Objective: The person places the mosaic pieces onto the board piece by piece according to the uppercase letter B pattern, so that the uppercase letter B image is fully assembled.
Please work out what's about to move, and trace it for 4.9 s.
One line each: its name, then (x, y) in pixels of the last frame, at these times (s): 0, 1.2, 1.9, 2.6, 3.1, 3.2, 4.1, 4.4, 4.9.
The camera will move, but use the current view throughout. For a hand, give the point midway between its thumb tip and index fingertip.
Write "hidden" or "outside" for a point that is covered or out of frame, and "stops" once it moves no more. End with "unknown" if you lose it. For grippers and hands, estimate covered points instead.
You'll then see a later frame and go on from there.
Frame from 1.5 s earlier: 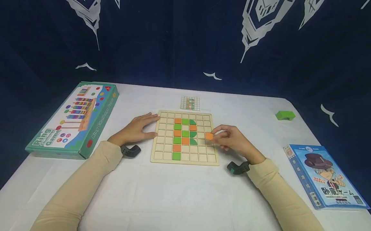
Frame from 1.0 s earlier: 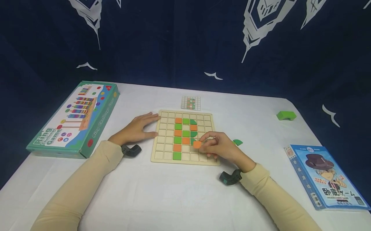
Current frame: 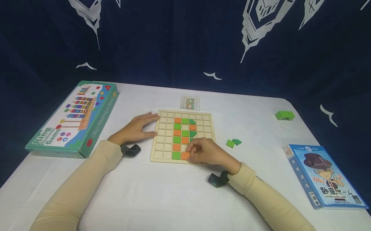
light green square tile: (230, 144) (230, 144) (230, 144) (231, 144) (228, 142) (228, 142) (217, 138) (209, 137) (198, 140)
right hand: (193, 157) (218, 141) (237, 136) (236, 144) (234, 143) (234, 143) (224, 139) (217, 139) (206, 142)

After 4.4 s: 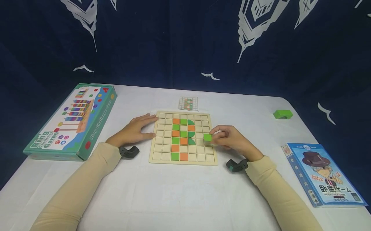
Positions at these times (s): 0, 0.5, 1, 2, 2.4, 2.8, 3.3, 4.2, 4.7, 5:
light green square tile: (208, 137) (196, 141) (193, 148) stops
dark green quarter-circle tile: (235, 141) (235, 141) (235, 141) (235, 141) (235, 141) (235, 141) (235, 141) (236, 141) (231, 140) (225, 140)
right hand: (215, 139) (204, 142) (202, 149) (202, 149) (210, 144) (225, 136) (238, 132) (239, 143) (235, 139) (230, 139)

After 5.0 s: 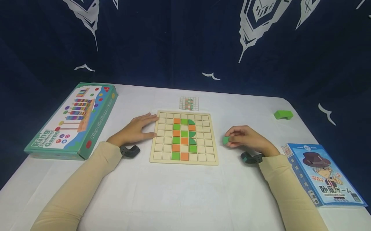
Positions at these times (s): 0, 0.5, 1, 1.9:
dark green quarter-circle tile: (225, 140) (213, 142) (202, 147) (192, 156)
right hand: (231, 139) (220, 142) (209, 147) (199, 155)

